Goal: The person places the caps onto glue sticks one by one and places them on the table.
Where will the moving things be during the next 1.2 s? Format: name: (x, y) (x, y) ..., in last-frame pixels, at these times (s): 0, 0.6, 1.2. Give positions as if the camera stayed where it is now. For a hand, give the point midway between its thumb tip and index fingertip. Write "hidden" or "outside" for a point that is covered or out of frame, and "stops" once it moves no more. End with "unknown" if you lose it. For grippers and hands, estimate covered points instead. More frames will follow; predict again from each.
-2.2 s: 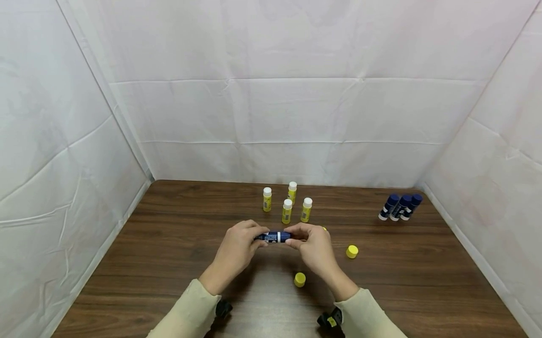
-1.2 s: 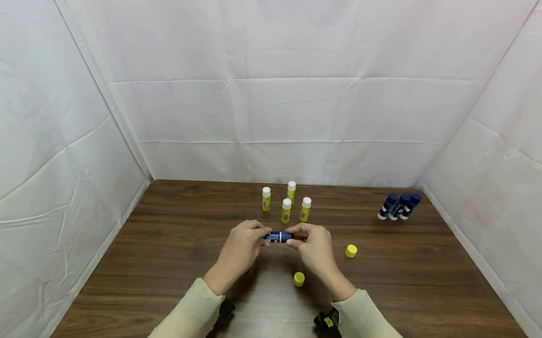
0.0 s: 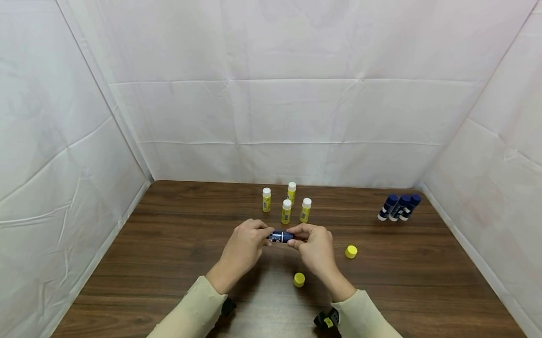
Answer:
blue glue stick: (274, 237) (276, 235) (295, 233)
blue cap: (289, 237) (291, 236) (312, 228)
right hand: (289, 234) (290, 233) (312, 225)

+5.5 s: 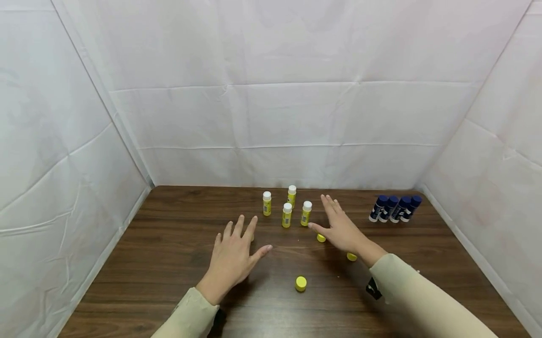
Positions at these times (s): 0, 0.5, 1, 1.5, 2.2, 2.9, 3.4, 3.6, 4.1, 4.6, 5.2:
yellow glue stick: (306, 214) (306, 214) (306, 213) (305, 214) (306, 213) (308, 210) (309, 212) (308, 215) (304, 220) (304, 226) (304, 228)
left hand: (267, 228) (265, 229) (264, 236) (261, 241) (259, 242) (258, 233) (259, 233) (259, 232) (258, 233) (256, 232) (261, 234)
right hand: (317, 207) (308, 206) (305, 211) (305, 213) (307, 212) (306, 211) (307, 214) (306, 215) (304, 221) (303, 227) (304, 230)

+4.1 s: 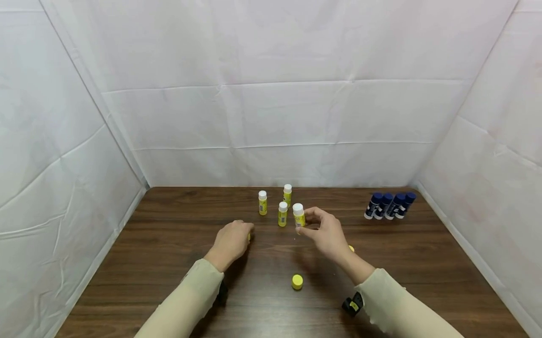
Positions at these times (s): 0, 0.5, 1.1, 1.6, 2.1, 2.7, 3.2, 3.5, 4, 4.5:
yellow glue stick: (299, 219) (299, 224) (299, 227) (295, 230) (290, 235) (286, 240) stops
yellow cap: (249, 238) (250, 236) (251, 235) (252, 236) (255, 233) (260, 238) (262, 240) (263, 241) (266, 241) (268, 242)
left hand: (254, 233) (252, 232) (257, 233) (260, 233) (261, 232) (263, 235) (265, 237) (266, 238) stops
right hand: (299, 219) (299, 226) (299, 229) (297, 231) (293, 235) (292, 239) stops

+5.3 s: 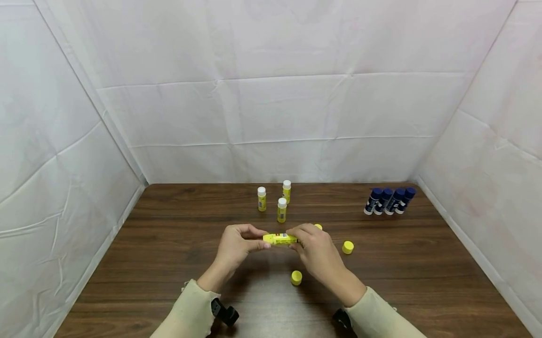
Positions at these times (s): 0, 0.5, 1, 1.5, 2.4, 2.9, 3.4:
yellow cap: (268, 239) (268, 238) (269, 239) (270, 239) (274, 238) (274, 239) (281, 235)
left hand: (271, 236) (272, 235) (273, 236) (274, 236) (276, 235) (278, 235) (283, 233)
right hand: (289, 238) (288, 238) (289, 238) (290, 238) (284, 240) (277, 239) (282, 237)

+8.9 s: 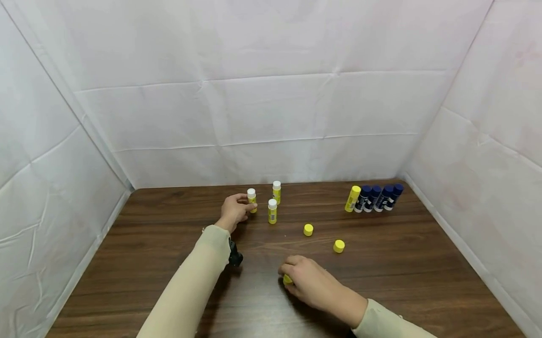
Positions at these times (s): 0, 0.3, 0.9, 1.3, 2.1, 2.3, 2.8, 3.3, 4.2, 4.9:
yellow glue stick: (252, 201) (252, 200) (252, 200) (247, 200) (242, 216) (244, 222) (252, 230) (255, 232) (260, 234) (261, 234)
yellow cap: (287, 279) (286, 280) (287, 280) (290, 274) (295, 227) (293, 224) (285, 224) (279, 228) (277, 233) (276, 233)
left hand: (256, 199) (257, 199) (256, 198) (252, 198) (250, 216) (250, 222) (256, 231) (259, 233) stops
right hand: (284, 276) (285, 277) (287, 278) (291, 272) (295, 226) (294, 221) (287, 220) (280, 225) (280, 229) (279, 231)

